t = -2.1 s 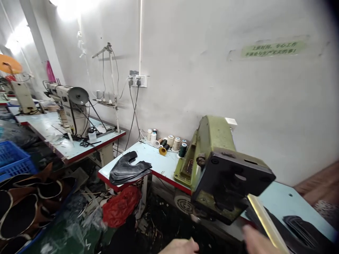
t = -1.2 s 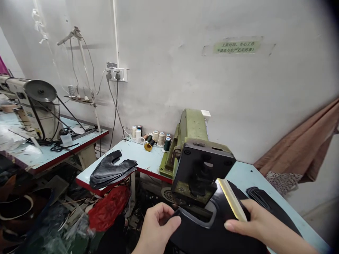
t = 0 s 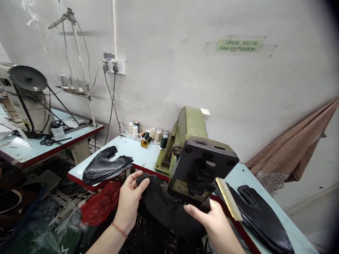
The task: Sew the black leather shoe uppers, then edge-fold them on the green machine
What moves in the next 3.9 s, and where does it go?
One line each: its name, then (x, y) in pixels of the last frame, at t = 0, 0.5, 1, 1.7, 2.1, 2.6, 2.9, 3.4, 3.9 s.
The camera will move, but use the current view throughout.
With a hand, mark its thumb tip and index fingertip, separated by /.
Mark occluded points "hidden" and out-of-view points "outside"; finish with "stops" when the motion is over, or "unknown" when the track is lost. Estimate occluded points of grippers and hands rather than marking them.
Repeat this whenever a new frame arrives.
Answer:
black leather shoe upper: (177, 217) (176, 228) (154, 216) (135, 214) (140, 234) (160, 215) (154, 209) (134, 203) hidden
black leather shoe upper: (260, 217) (260, 217) (260, 217) (260, 217) (260, 217) (260, 217) (260, 217) (260, 217) (260, 209)
left hand: (150, 182)/(145, 179) (175, 207)/(174, 207) (159, 195)/(155, 192) (136, 194)/(135, 190) (145, 216)/(141, 215) (160, 196)/(158, 190) (155, 191)/(153, 185) (139, 185)/(139, 180) unknown
right hand: (186, 204)/(183, 196) (190, 201)/(190, 189) (196, 198)/(196, 193) (178, 211)/(177, 214) (175, 228)/(174, 227) (188, 204)/(184, 194) (182, 204)/(179, 198) (174, 207)/(178, 214) (239, 209)/(238, 203)

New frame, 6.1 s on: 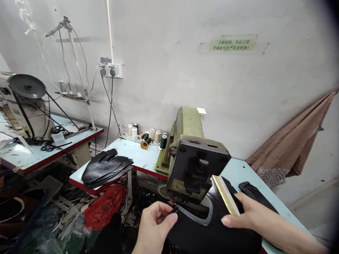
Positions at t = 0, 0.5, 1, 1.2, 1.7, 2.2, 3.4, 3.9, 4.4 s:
black leather shoe upper: (211, 233) (203, 221) (180, 215) (171, 215) (174, 225) (152, 210) (145, 206) (136, 204) hidden
black leather shoe upper: (257, 197) (257, 197) (257, 197) (257, 197) (257, 197) (257, 197) (257, 197) (257, 197) (258, 207)
left hand: (178, 214)/(173, 215) (171, 204)/(165, 209) (153, 185)/(149, 187) (151, 187)/(149, 183) (173, 205)/(172, 203) (159, 194)/(155, 191) (151, 186)/(150, 181) (141, 183)/(139, 180) unknown

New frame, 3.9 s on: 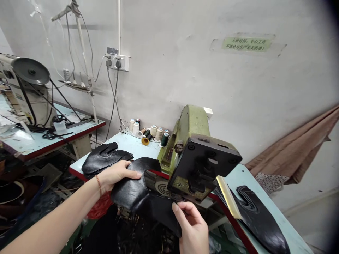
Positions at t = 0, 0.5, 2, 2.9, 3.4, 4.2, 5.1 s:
black leather shoe upper: (138, 198) hidden (103, 160) stops
black leather shoe upper: (257, 217) (256, 210) (208, 243) (196, 216) (176, 215) (183, 218) (168, 223)
right hand: (175, 205)/(178, 208) (222, 211)/(226, 203) unknown

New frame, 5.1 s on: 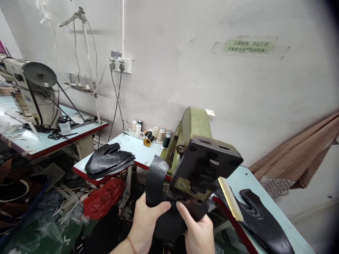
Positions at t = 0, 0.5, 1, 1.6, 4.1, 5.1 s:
black leather shoe upper: (169, 223) (173, 222) (169, 217) (150, 203) (108, 159) (108, 159)
black leather shoe upper: (262, 222) (262, 222) (262, 222) (262, 222) (208, 245) (179, 214)
left hand: (171, 204)/(164, 195) (173, 206)/(165, 199) (169, 203)/(164, 193) (156, 189)/(156, 179) (177, 218)/(171, 218) (155, 180)/(150, 180)
right hand: (178, 203)/(178, 199) (198, 189)/(202, 169) (198, 193)/(198, 181) (192, 207)/(193, 207) (220, 237)/(218, 230) unknown

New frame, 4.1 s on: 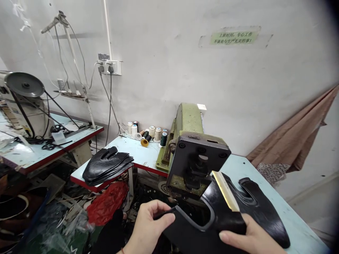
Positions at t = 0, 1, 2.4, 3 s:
black leather shoe upper: (209, 237) (178, 211) (176, 216) (153, 204)
left hand: (176, 215)/(172, 215) (152, 180)/(148, 181) (170, 201)/(170, 199) (157, 186)/(154, 184)

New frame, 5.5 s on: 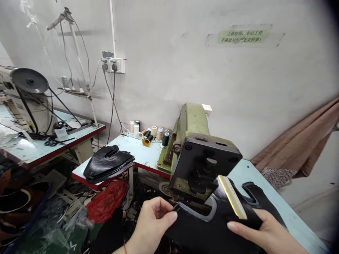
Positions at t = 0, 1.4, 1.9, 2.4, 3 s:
black leather shoe upper: (216, 230) (179, 220) (173, 219) (157, 205) (138, 204)
left hand: (177, 214)/(172, 214) (183, 209)/(183, 204) (167, 199)/(165, 201) (161, 183)/(158, 184) (140, 179)/(139, 181)

